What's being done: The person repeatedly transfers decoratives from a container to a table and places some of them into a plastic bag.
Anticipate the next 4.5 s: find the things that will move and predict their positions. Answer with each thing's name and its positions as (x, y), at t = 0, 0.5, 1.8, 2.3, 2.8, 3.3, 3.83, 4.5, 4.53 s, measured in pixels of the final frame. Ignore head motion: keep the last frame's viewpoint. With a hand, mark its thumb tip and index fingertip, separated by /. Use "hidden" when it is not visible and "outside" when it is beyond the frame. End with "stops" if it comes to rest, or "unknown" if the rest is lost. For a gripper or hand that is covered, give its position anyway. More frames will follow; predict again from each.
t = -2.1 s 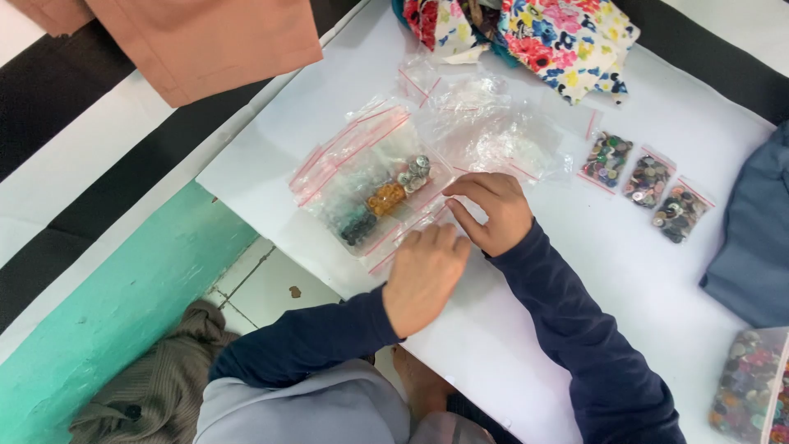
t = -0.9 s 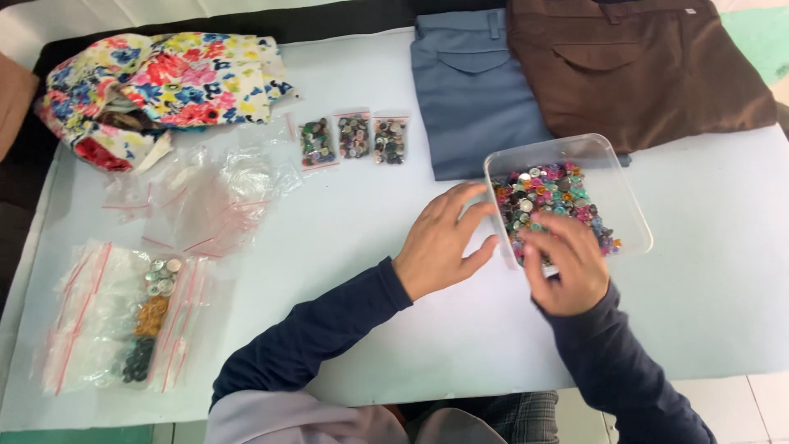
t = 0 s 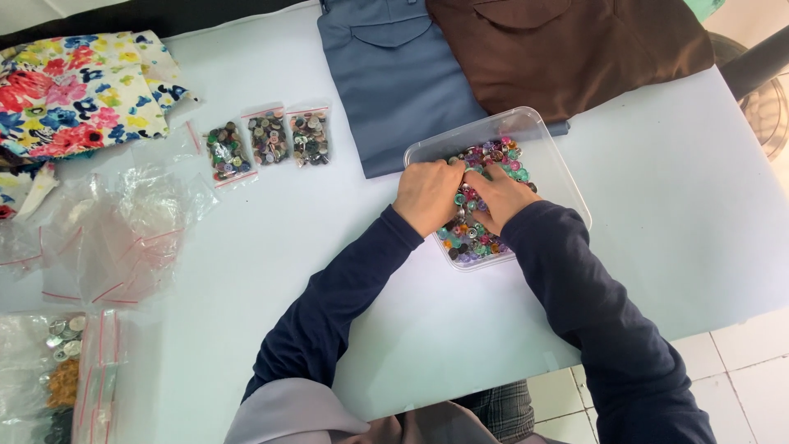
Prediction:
left hand: (445, 195)/(451, 181) (471, 198)/(481, 147) (478, 218)/(481, 152) (458, 213)/(463, 176) (462, 197)/(468, 172) (461, 182)/(466, 131) (474, 235)/(469, 182) (465, 183)/(476, 140) (469, 189)/(476, 140)
right hand: (479, 213)/(466, 179) (477, 179)/(486, 168) (474, 207)/(478, 159) (482, 255)/(475, 192) (494, 205)/(494, 169) (502, 168)/(486, 156) (477, 231)/(475, 179) (503, 165)/(483, 140) (500, 167)/(484, 141)

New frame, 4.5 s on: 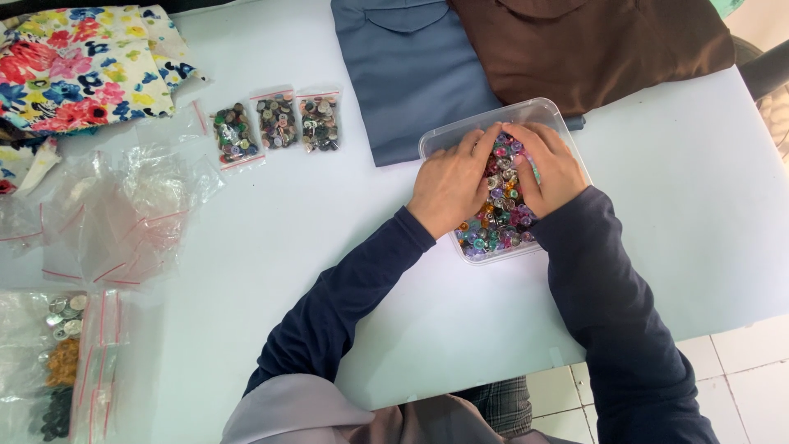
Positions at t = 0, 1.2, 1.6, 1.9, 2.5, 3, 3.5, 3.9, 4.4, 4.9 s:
left hand: (482, 179)/(494, 128) (495, 198)/(492, 173) (472, 193)/(472, 190) (479, 191)/(483, 175) (472, 211)/(473, 203) (470, 193)/(474, 181) (481, 199)/(479, 198) (477, 206)/(474, 206) (488, 204)/(481, 195) (494, 180)/(489, 173)
right hand: (516, 158)/(501, 130) (510, 168)/(503, 152) (513, 161)/(512, 135) (500, 210)/(498, 192) (498, 208)/(497, 191) (495, 205)/(491, 192) (500, 192)/(500, 190) (506, 177)/(500, 169) (504, 180)/(499, 177) (505, 195)/(504, 179)

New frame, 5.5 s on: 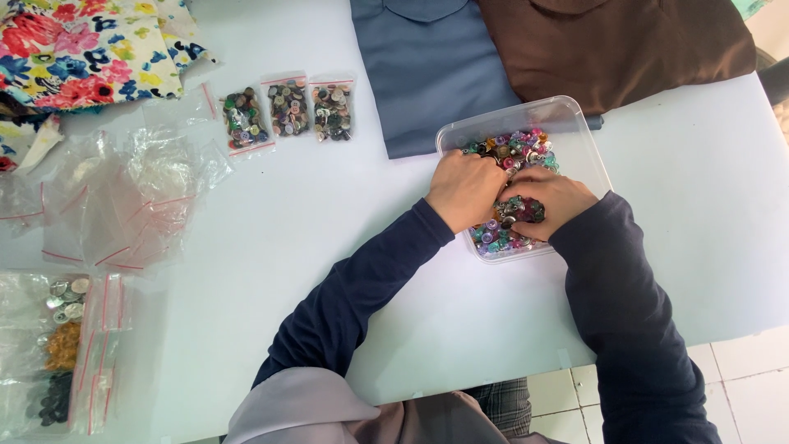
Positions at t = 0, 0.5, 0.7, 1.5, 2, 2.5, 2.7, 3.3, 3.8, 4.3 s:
left hand: (484, 204)/(484, 199) (490, 187)/(498, 169) (501, 201)/(504, 176) (502, 161)/(512, 147) (506, 182)/(524, 151) (490, 211)/(495, 165) (487, 198)/(496, 162) (491, 175)/(487, 179) (496, 180)/(483, 187) (504, 156)/(516, 143)
right hand: (511, 228)/(504, 198) (520, 178)/(516, 173) (509, 182)/(511, 166) (519, 184)/(513, 169) (522, 177)/(517, 158) (508, 204)/(507, 195) (511, 196)/(516, 187) (510, 214)/(503, 203) (506, 205)/(505, 201) (528, 174)/(516, 164)

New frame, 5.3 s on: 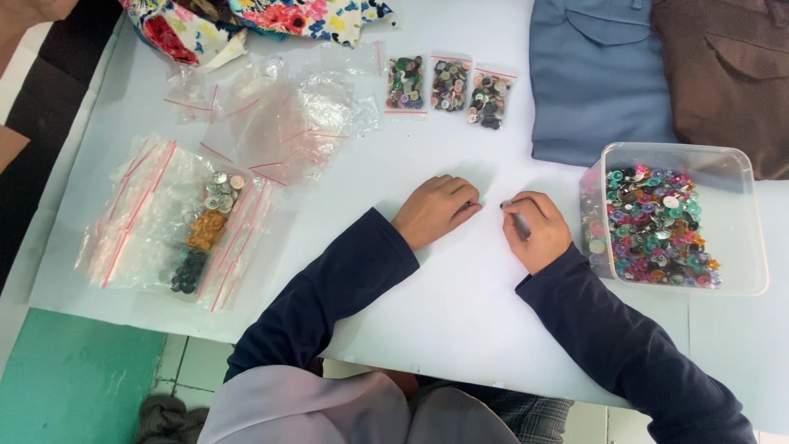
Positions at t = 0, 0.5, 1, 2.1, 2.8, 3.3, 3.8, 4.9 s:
left hand: (478, 205)/(472, 204) (475, 210)/(474, 204) (477, 209)/(482, 192) (603, 252)/(624, 210) (634, 232)/(642, 215) (656, 193)/(669, 192) (652, 206)/(680, 187) (642, 204)/(675, 197)
right hand: (511, 211)/(507, 211) (512, 213)/(510, 212) (513, 213)/(517, 202) (587, 275)/(608, 215) (611, 230)/(622, 210) (642, 223)/(659, 209) (657, 219)/(671, 194) (665, 213)/(657, 197)

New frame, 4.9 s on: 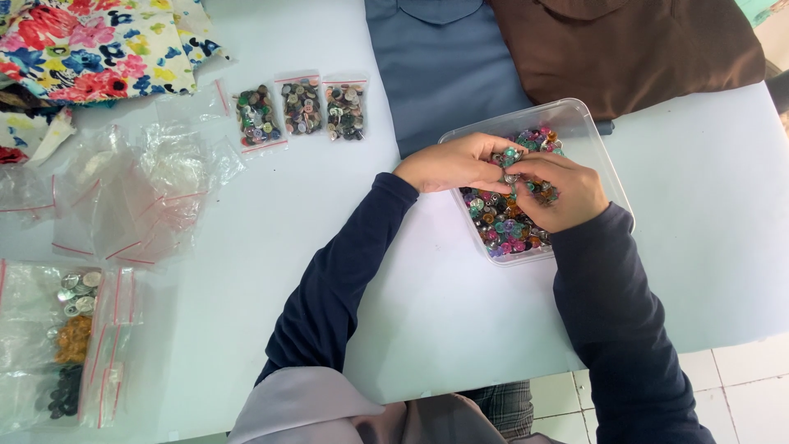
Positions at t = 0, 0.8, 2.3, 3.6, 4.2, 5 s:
left hand: (496, 178)/(527, 160) (482, 194)/(540, 114) (295, 234)/(292, 217) (292, 238)/(288, 232) (377, 223)/(372, 193) (492, 209)/(499, 180)
right hand: (520, 180)/(505, 168) (516, 170)/(497, 167) (339, 261)/(330, 258) (318, 228)/(317, 215) (442, 259)/(438, 228) (511, 238)/(500, 217)

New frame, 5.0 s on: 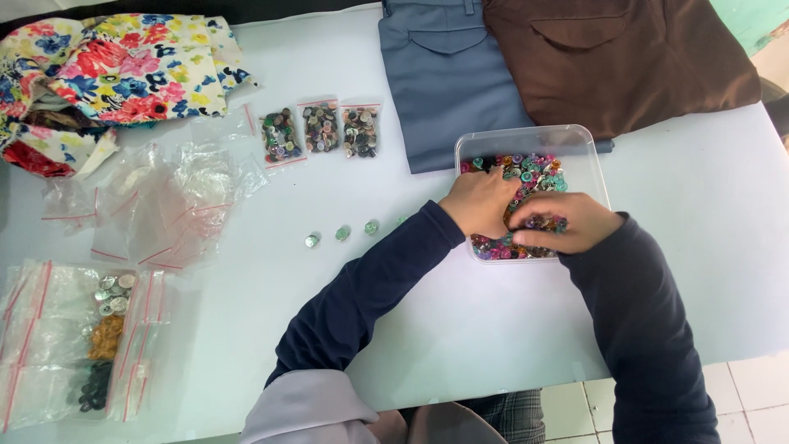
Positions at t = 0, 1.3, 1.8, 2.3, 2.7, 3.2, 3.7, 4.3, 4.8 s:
left hand: (500, 223)/(507, 195) (500, 247)/(506, 215) (492, 213)/(499, 199) (501, 238)/(511, 201) (504, 240)/(501, 224) (510, 190)/(514, 195) (504, 244)/(508, 223) (513, 201)/(501, 194) (511, 199)/(513, 182)
right hand: (518, 249)/(508, 229) (519, 211)/(511, 208) (531, 198)/(521, 178) (507, 247)/(508, 214) (510, 230)/(506, 221) (541, 200)/(523, 192) (541, 189)/(532, 177) (521, 214)/(519, 203) (518, 218)/(522, 211)

